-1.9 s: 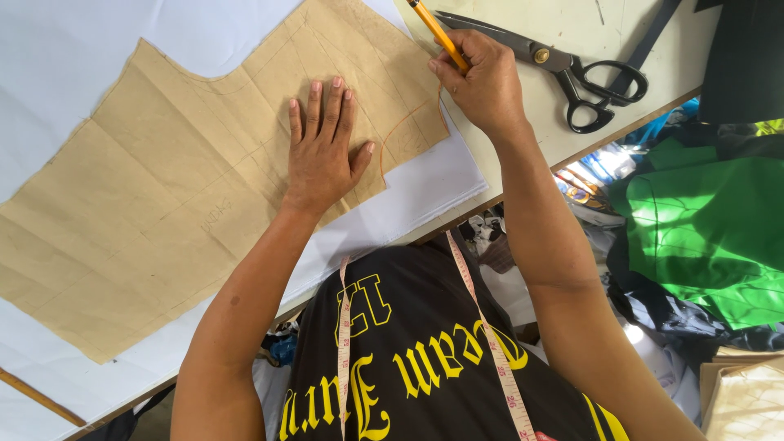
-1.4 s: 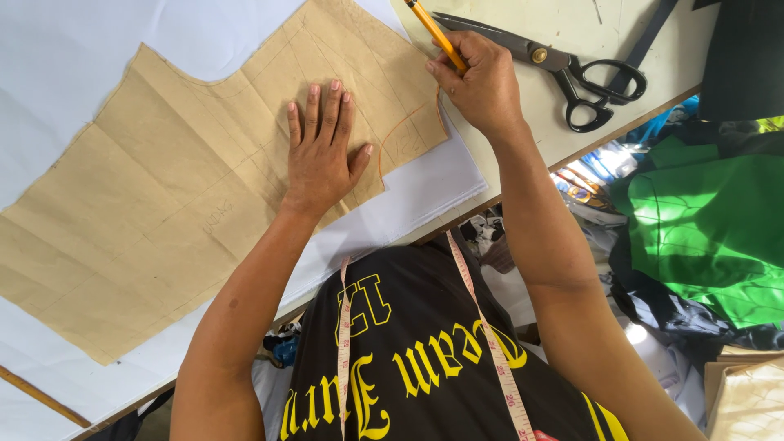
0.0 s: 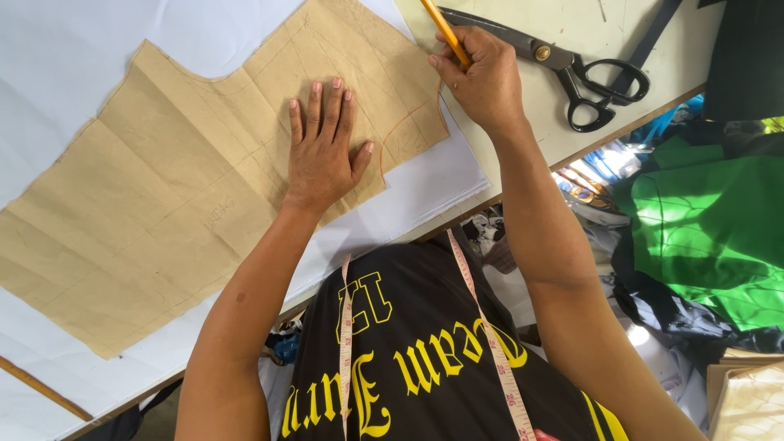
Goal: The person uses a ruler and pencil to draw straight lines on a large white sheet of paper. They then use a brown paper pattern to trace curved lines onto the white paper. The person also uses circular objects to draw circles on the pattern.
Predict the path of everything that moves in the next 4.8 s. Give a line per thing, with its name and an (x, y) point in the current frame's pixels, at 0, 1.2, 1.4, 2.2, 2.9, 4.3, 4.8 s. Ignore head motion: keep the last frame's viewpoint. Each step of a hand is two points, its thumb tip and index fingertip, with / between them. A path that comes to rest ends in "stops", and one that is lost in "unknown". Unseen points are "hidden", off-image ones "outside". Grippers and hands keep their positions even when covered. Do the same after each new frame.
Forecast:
yellow pencil: (446, 31) (460, 55) (459, 52) (459, 50) (548, 81) (379, 144) (374, 148)
left hand: (373, 141)/(350, 92) (376, 140)/(353, 91) (375, 139)/(353, 90) (375, 139)/(353, 90) (374, 141)/(351, 91) (328, 161)/(309, 120) (165, 270)/(124, 264)
right hand: (434, 57)/(439, 40) (436, 61)/(450, 70) (436, 63)/(451, 72) (439, 65)/(443, 59) (554, 42)/(508, 56) (339, 140)/(346, 106) (332, 153)/(338, 111)

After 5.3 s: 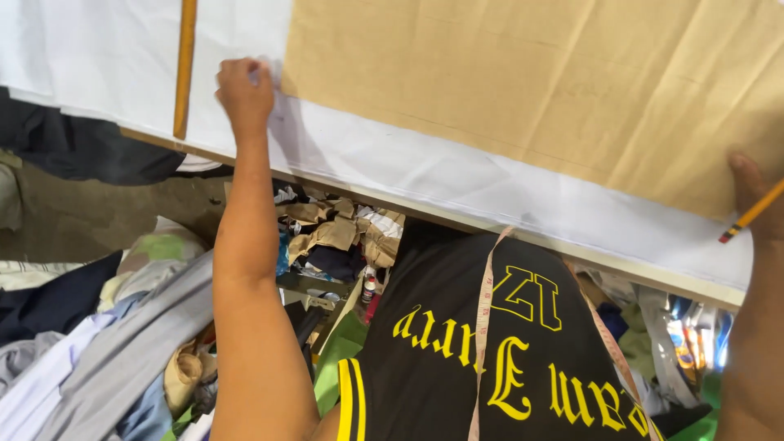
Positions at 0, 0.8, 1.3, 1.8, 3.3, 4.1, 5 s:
yellow pencil: (762, 205) (763, 192) (760, 192) (771, 192) (777, 183) stops
left hand: (261, 67)/(259, 69) (288, 76)/(281, 79) (285, 82)/(281, 86) (350, 74)/(342, 52) (292, 74)/(288, 76) (329, 77)/(297, 47) (190, 185)/(156, 180)
right hand: (732, 153)/(733, 140) (726, 154)/(768, 123) (729, 149)/outside (731, 157)/outside (728, 159)/outside stops

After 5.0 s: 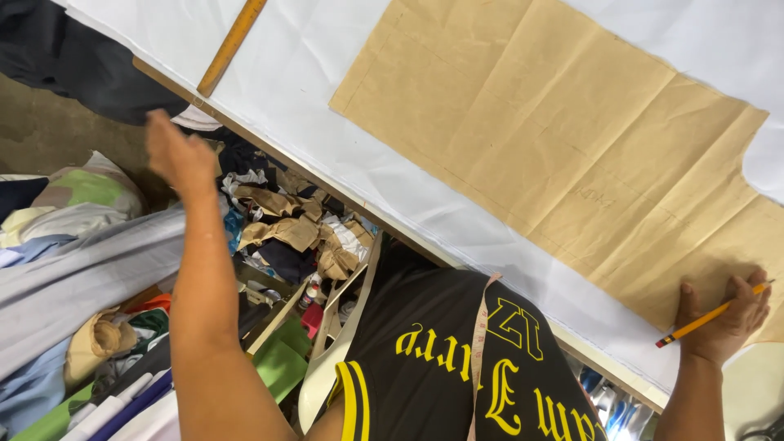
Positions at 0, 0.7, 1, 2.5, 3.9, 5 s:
yellow pencil: (713, 314) (710, 309) (708, 305) (692, 308) (699, 309) (676, 293)
left hand: (196, 138)/(162, 120) (472, 115)/(481, 78) (473, 114)/(484, 76) (474, 129)/(482, 81) stops
right hand: (684, 282)/(731, 282) (683, 275)/(733, 273) (680, 275)/(730, 274) (703, 282)/(738, 286) (685, 283)/(732, 283) (675, 265)/(710, 278)

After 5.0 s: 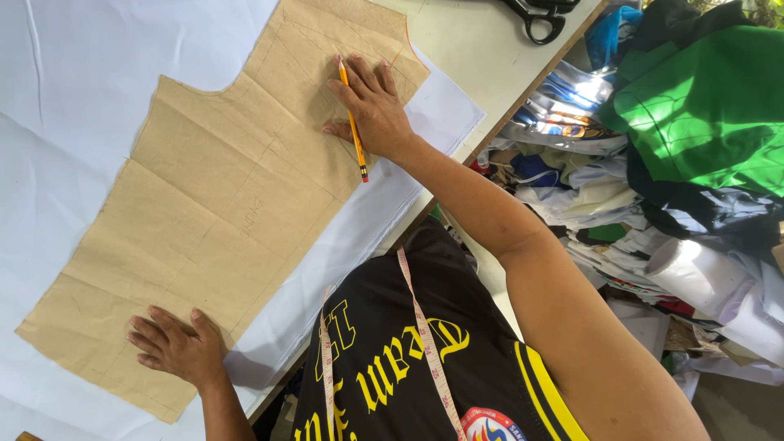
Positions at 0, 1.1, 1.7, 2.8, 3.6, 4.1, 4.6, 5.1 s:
small dark metal ring: outside outside outside outside (271, 113) (273, 162) stops
left hand: (191, 310)/(145, 309) (195, 311)/(147, 309) (156, 347)/(112, 354) outside (254, 124)/(241, 114) (260, 171)/(249, 164) (254, 113)/(213, 97) outside
right hand: (319, 126)/(333, 88) (320, 126)/(328, 84) (316, 131)/(323, 88) (336, 124)/(337, 86) (323, 132)/(325, 85) (318, 130)/(325, 87) (317, 131)/(325, 84) (342, 115)/(330, 84)

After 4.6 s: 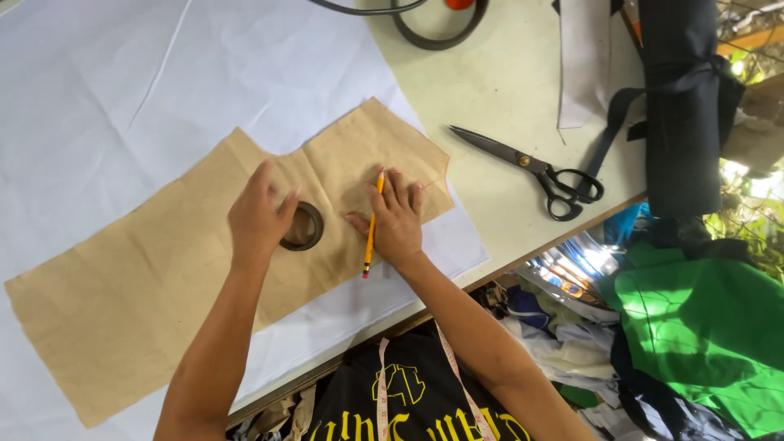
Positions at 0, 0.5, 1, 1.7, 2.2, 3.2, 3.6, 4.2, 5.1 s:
yellow pencil: (372, 223) hidden hidden (373, 228) (373, 226) (367, 235) (361, 239) (367, 237) (369, 239)
brown paper pattern: (220, 257) (220, 257) (220, 257) (220, 257) (220, 257) (188, 294) (165, 313) (189, 288) (182, 309)
large dark metal ring: (439, 12) outside (436, 82) (89, 331) (111, 327) (78, 366) stops
left hand: (301, 190)/(276, 167) (437, 50)/(447, 51) (444, 118)/(437, 106) (164, 306)/(153, 310) (185, 299)/(181, 301) (97, 396)/(98, 406) (94, 395)/(98, 401) (87, 402)/(88, 413) (82, 415)/(81, 427)
right hand: (346, 219)/(369, 187) (372, 214)/(372, 188) (370, 218)/(369, 195) (347, 228)/(359, 200) (347, 225)/(359, 201) (338, 226)/(350, 209) (332, 232)/(348, 211) (335, 230)/(353, 207) (350, 221)/(340, 211)

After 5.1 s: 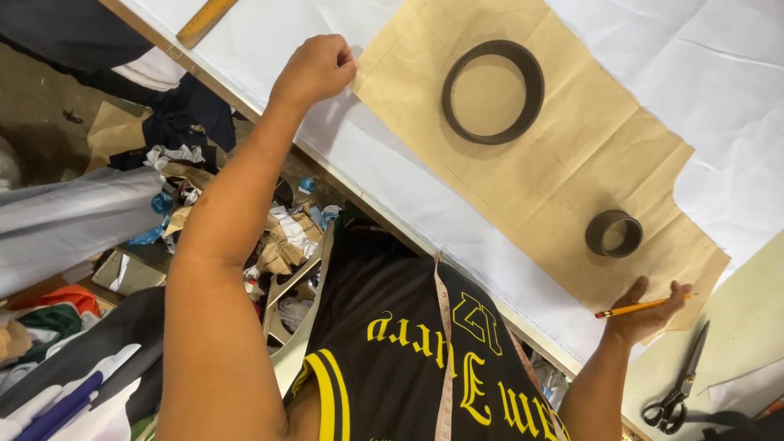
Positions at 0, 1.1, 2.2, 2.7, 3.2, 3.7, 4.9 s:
yellow pencil: (644, 305) (443, 181) (469, 153) (439, 165) (434, 177) (504, 247) (679, 422)
brown paper pattern: (554, 169) (542, 144) (569, 170) (562, 165) stops
right hand: (645, 280)/(672, 278) (424, 154)/(431, 142) (456, 114)/(463, 107) (420, 135)/(424, 126) (415, 150)/(418, 137) (482, 219)/(492, 204) (698, 407)/(691, 387)

